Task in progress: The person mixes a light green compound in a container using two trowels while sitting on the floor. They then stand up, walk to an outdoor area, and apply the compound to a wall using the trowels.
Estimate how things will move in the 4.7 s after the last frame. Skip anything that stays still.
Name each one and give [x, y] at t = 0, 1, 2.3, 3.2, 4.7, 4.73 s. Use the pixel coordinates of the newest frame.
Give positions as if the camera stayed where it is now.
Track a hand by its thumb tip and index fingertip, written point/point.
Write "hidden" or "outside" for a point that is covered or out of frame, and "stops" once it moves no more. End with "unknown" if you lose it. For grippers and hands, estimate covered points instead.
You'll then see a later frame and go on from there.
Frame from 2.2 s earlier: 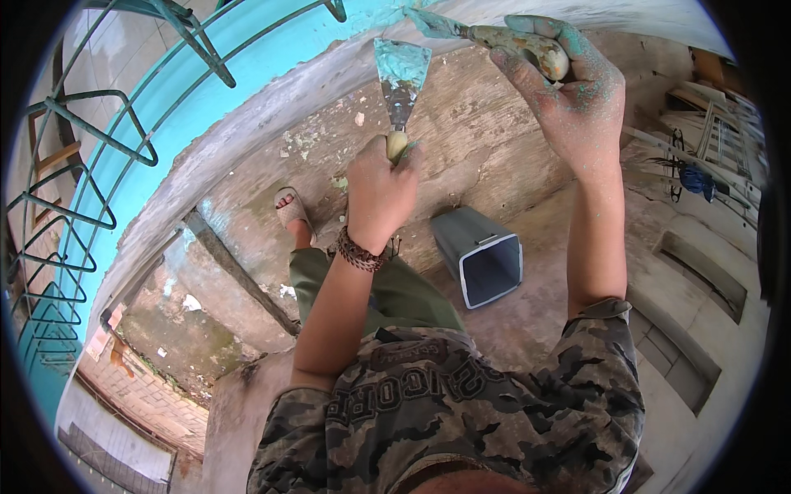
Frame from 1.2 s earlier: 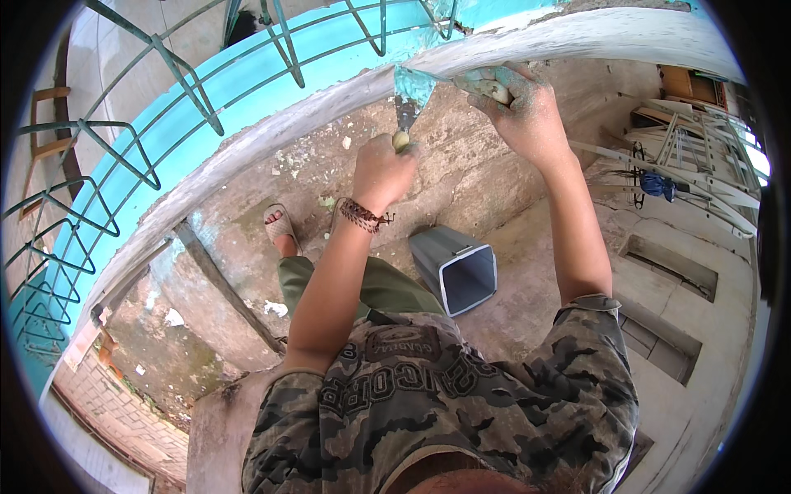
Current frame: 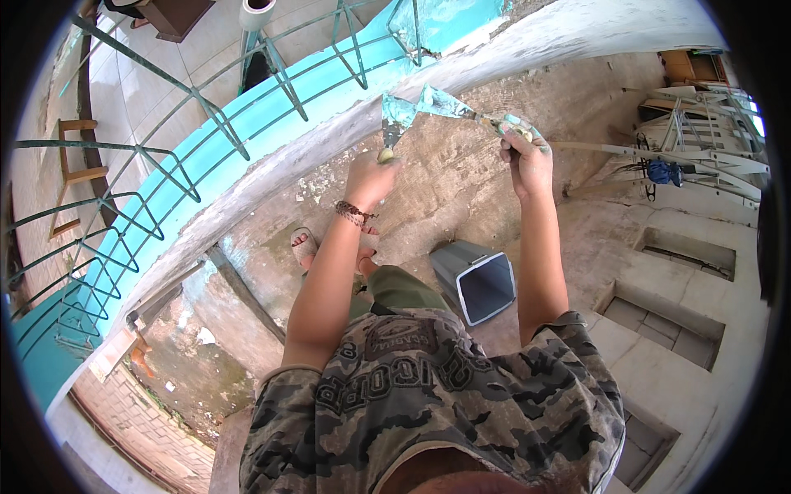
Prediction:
wide putty knife with cream handle: [393, 128] [388, 190] [343, 215] [395, 171] [401, 101] [398, 99]
narrow putty knife with stained handle: [472, 116] [509, 180] [500, 113] [562, 148] [622, 3] [624, 3]
left hand: [402, 161]/[391, 171] [383, 248]/[368, 246] [348, 287]/[334, 299] [376, 243]/[362, 245] [405, 165]/[386, 174] [402, 165]/[382, 174]
right hand: [503, 126]/[505, 117] [524, 224]/[507, 195] [509, 131]/[502, 135] [572, 171]/[560, 166] [602, 13]/[619, 19] [603, 12]/[620, 19]

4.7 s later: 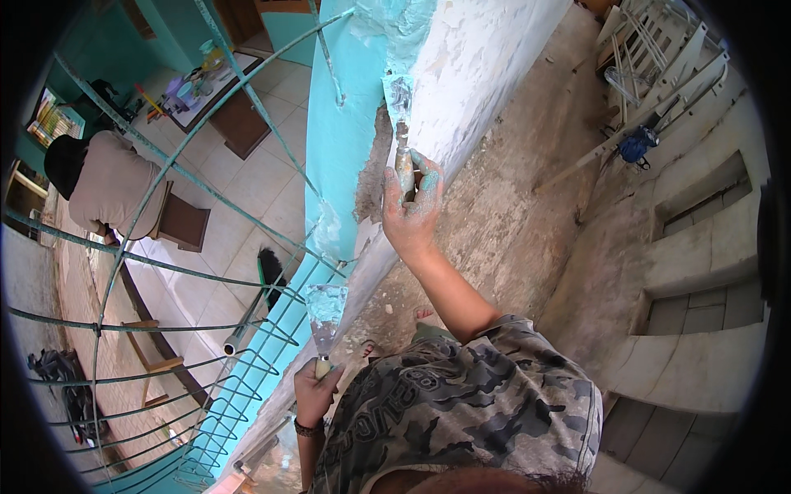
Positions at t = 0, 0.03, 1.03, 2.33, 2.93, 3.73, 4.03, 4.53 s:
wide putty knife with cream handle: [325, 330] [323, 329] [331, 311] [338, 328] [317, 341] [324, 339] [321, 340] [317, 343]
narrow putty knife with stained handle: [402, 133] [403, 132] [420, 120] [398, 128] [415, 132] [420, 84] [412, 71] [304, 87]
left hand: [341, 366]/[334, 374] [339, 366]/[332, 374] [338, 356]/[328, 361] [356, 367]/[348, 375] [331, 381]/[324, 386] [329, 377]/[321, 379] [324, 379]/[315, 380] [319, 379]/[311, 382]
right hand: [390, 175]/[411, 155] [390, 173]/[411, 154] [439, 163]/[445, 138] [387, 170]/[407, 148] [398, 170]/[413, 157] [436, 82]/[429, 98] [407, 48]/[407, 72] [297, 80]/[307, 90]

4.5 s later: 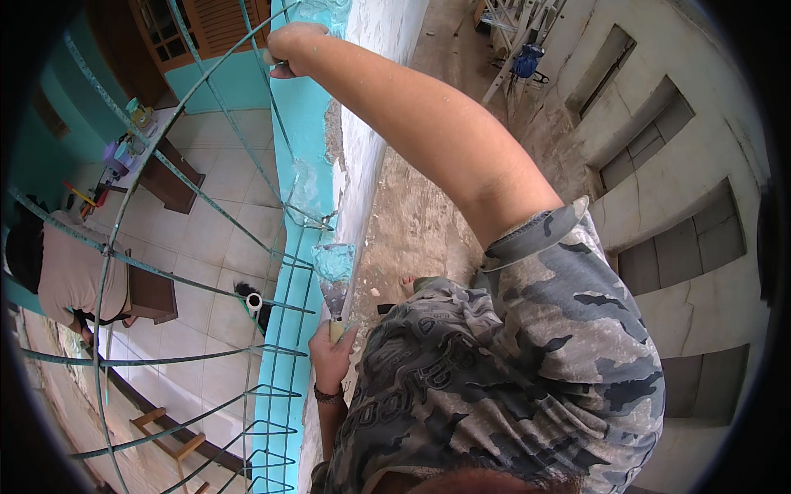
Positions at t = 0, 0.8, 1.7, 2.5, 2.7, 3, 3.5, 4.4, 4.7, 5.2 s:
wide putty knife with cream handle: [334, 290] [334, 283] [336, 254] [334, 253] [332, 248] [337, 228] [370, 160] [360, 151] [372, 154] [369, 151]
narrow putty knife with stained handle: [271, 57] [367, 63] [338, 70] [354, 79] [373, 73] [385, 84] [388, 117] [434, 103] [433, 107] [417, 102]
left hand: [351, 328]/[344, 336] [355, 322]/[347, 330] [356, 292]/[349, 300] [355, 288]/[348, 295] [353, 283]/[346, 291] [360, 262]/[353, 269] [388, 198]/[375, 203] [378, 186]/[368, 187] [384, 190]/[374, 189] [374, 191]/[363, 190]
right hand: [266, 52]/[273, 60] [359, 86]/[377, 75] [342, 113]/[351, 85] [359, 105]/[361, 97] [395, 90]/[378, 83] [401, 99]/[385, 95] [402, 118]/[390, 114] [458, 95]/[450, 102] [455, 102]/[446, 109] [438, 95]/[427, 103]

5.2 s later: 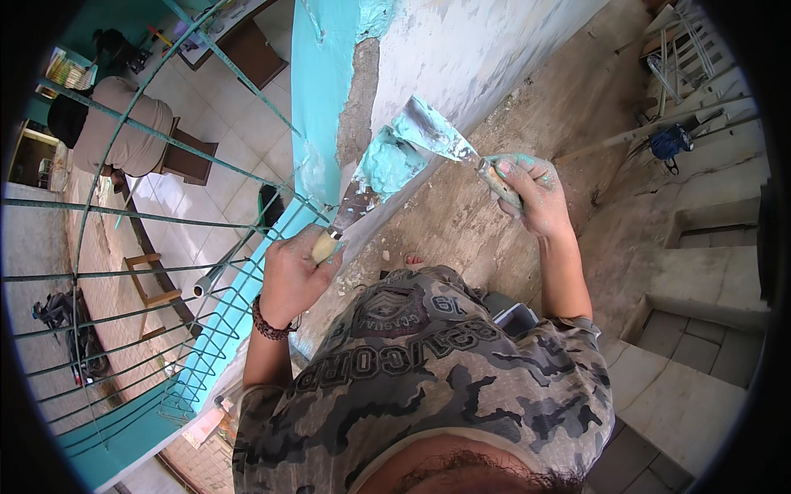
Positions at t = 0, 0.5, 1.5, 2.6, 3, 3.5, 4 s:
wide putty knife with cream handle: [365, 193] [331, 203] [348, 211] [340, 215] [344, 226] [317, 250] [310, 255]
narrow putty knife with stained handle: [467, 154] [430, 70] [438, 57] [466, 62] [433, 71] [447, 66] [474, 8]
left hand: [338, 251]/[327, 243] [332, 258]/[318, 263] [348, 266]/[333, 271] [344, 269]/[332, 272] [338, 278]/[329, 275] [312, 300]/[306, 294] [308, 304]/[301, 302]
right hand: [501, 162]/[483, 161] [442, 99]/[452, 77] [461, 85]/[469, 66] [484, 101]/[496, 78] [443, 106]/[460, 84] [456, 97]/[470, 88] [487, 30]/[499, 34]

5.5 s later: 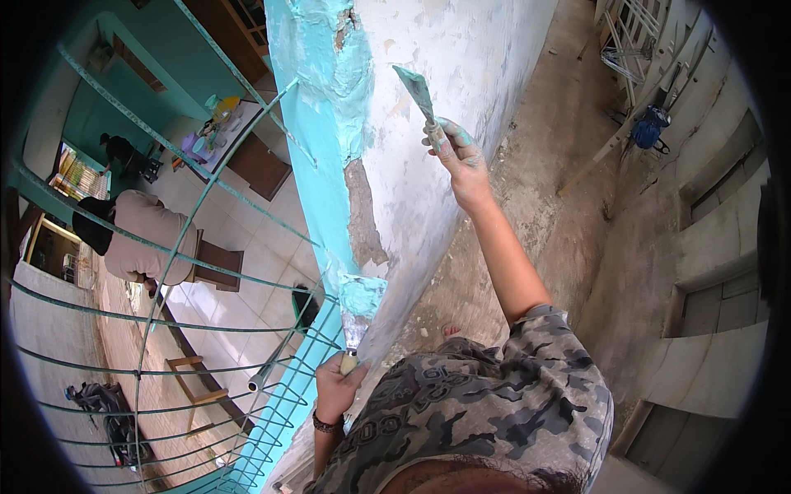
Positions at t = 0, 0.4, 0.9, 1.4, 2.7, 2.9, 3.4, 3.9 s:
wide putty knife with cream handle: [356, 322] [365, 313] [370, 299] [378, 291] [394, 298] [392, 301] [399, 301] [394, 332]
narrow putty knife with stained handle: [429, 116] [411, 85] [407, 73] [411, 74] [424, 74] [434, 118] [470, 220] [449, 266]
left hand: [368, 363]/[359, 370] [378, 353]/[370, 361] [385, 339]/[375, 348] [391, 333]/[382, 341] [403, 345]/[393, 351] [402, 345]/[393, 350] [400, 358]/[387, 360] [387, 388]/[369, 387]
right hand: [436, 142]/[432, 121] [431, 100]/[432, 80] [445, 91]/[425, 69] [444, 94]/[440, 74] [456, 109]/[455, 87] [465, 142]/[462, 126] [496, 235]/[478, 225] [475, 266]/[462, 247]

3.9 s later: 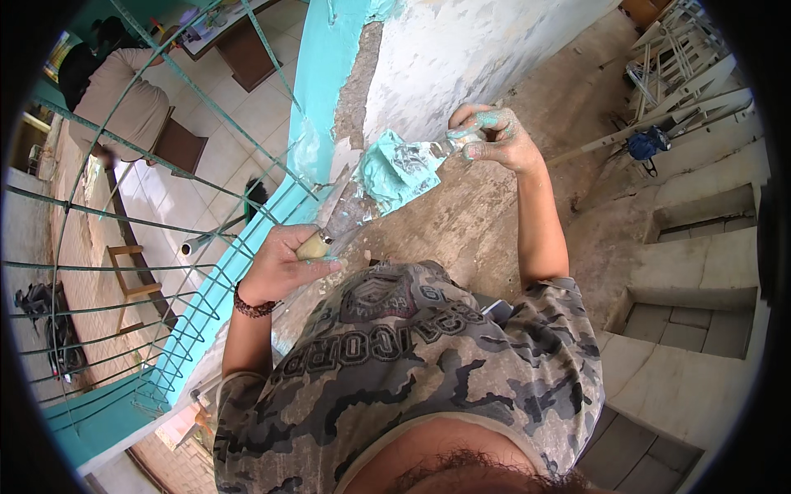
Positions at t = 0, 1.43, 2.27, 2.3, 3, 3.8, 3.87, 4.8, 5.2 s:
wide putty knife with cream handle: [362, 203] [361, 199] [344, 179] [344, 179] [341, 171] [322, 184] [321, 184] [330, 180] [330, 178]
narrow putty knife with stained handle: [439, 149] [442, 157] [470, 160] [471, 159] [481, 66] outside outside outside outside
left hand: [339, 267]/[318, 262] [335, 261]/[315, 257] [323, 241]/[311, 233] [323, 241]/[312, 232] [331, 233]/[317, 232] [328, 238]/[313, 248] [328, 238]/[313, 248] [334, 233]/[322, 237] [333, 231]/[320, 238]
right hand: [465, 155]/[456, 136] [460, 145]/[454, 157] [491, 190]/[493, 177] [491, 189]/[493, 175] [498, 96]/[483, 92] outside outside outside outside

